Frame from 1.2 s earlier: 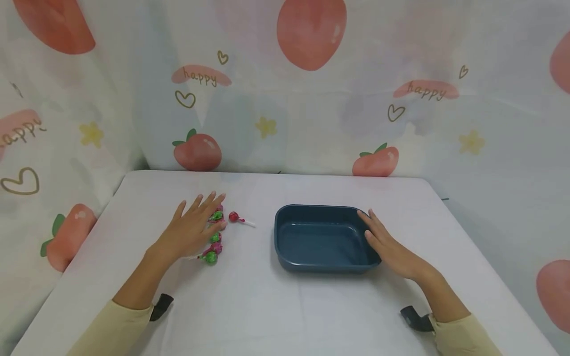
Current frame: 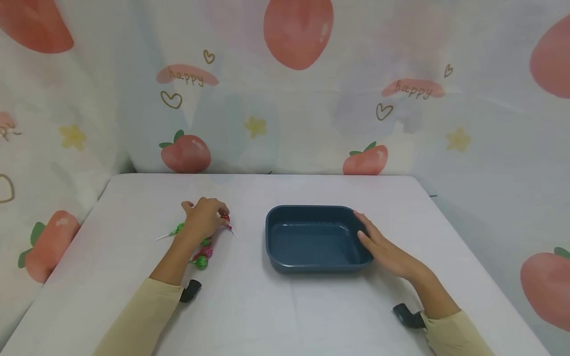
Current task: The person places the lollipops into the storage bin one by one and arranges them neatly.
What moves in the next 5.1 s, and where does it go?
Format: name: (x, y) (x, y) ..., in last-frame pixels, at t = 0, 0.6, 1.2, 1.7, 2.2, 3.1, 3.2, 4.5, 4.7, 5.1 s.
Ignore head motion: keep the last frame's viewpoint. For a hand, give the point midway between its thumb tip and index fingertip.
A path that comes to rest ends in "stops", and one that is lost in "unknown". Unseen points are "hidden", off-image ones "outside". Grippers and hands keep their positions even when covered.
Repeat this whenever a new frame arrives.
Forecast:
red lollipop: (225, 219) (228, 220) (228, 220) (232, 213) (241, 210) (260, 216) (264, 214) (313, 215) (319, 217) (325, 220)
left hand: (238, 217) (241, 218) (240, 220) (243, 214) (253, 214) (271, 218) (276, 217) (323, 218) (328, 220) (334, 221)

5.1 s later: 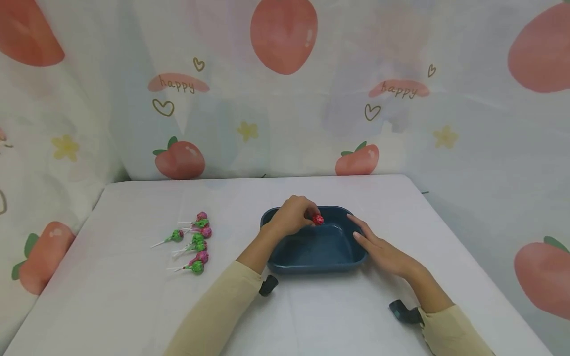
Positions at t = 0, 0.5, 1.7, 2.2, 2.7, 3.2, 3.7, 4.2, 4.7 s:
left hand: (327, 220) (332, 221) (330, 225) (330, 226) (328, 223) (330, 221) (327, 215) (303, 219) (289, 219)

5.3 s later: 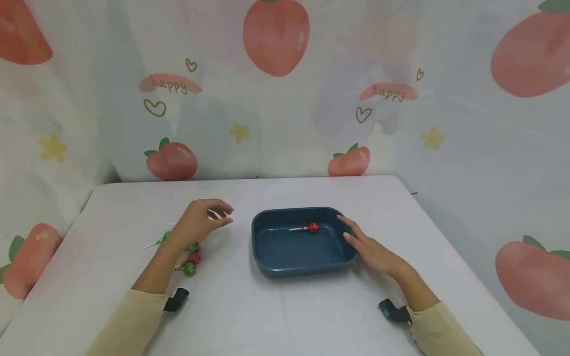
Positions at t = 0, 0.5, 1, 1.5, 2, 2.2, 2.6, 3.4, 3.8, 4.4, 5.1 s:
green lollipop: (167, 235) (167, 235) (167, 235) (167, 235) (169, 239) (170, 238) (169, 237) (172, 226) (196, 214) (226, 209) (267, 211)
left hand: (242, 217) (198, 224) (175, 236) (167, 243) (177, 241) (178, 240) (181, 240) (185, 228) (208, 217) (237, 213) (279, 216)

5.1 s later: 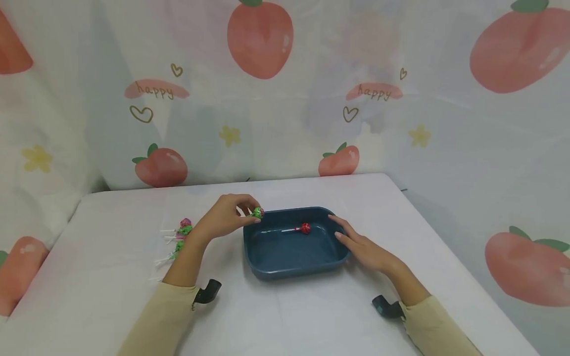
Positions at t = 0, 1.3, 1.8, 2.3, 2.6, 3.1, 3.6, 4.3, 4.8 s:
green lollipop: (257, 213) (305, 223) (310, 227) (309, 225) (306, 229) (305, 233) stops
left hand: (270, 217) (317, 227) (321, 229) (321, 227) (318, 231) stops

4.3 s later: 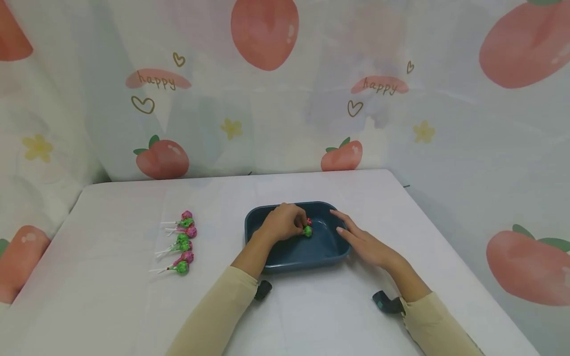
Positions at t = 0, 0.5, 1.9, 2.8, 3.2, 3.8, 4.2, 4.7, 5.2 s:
left hand: (314, 229) (317, 227) (292, 229) (279, 231) (262, 230) (220, 226) (204, 228) stops

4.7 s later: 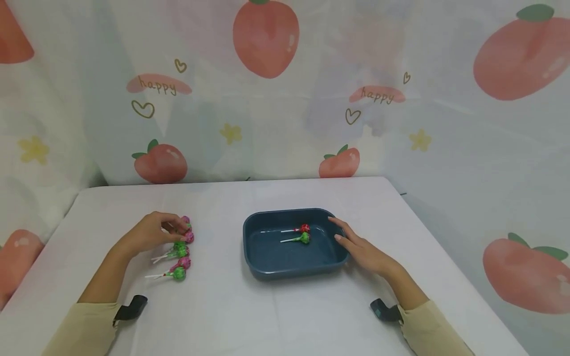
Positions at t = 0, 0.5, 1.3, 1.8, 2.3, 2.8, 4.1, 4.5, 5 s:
green lollipop: (179, 246) (179, 246) (179, 246) (180, 243) (179, 244) (178, 243) (181, 233) (189, 227) (213, 220)
left hand: (196, 235) (197, 233) (194, 240) (192, 241) (189, 243) (189, 245) (193, 234) (201, 228) (224, 223)

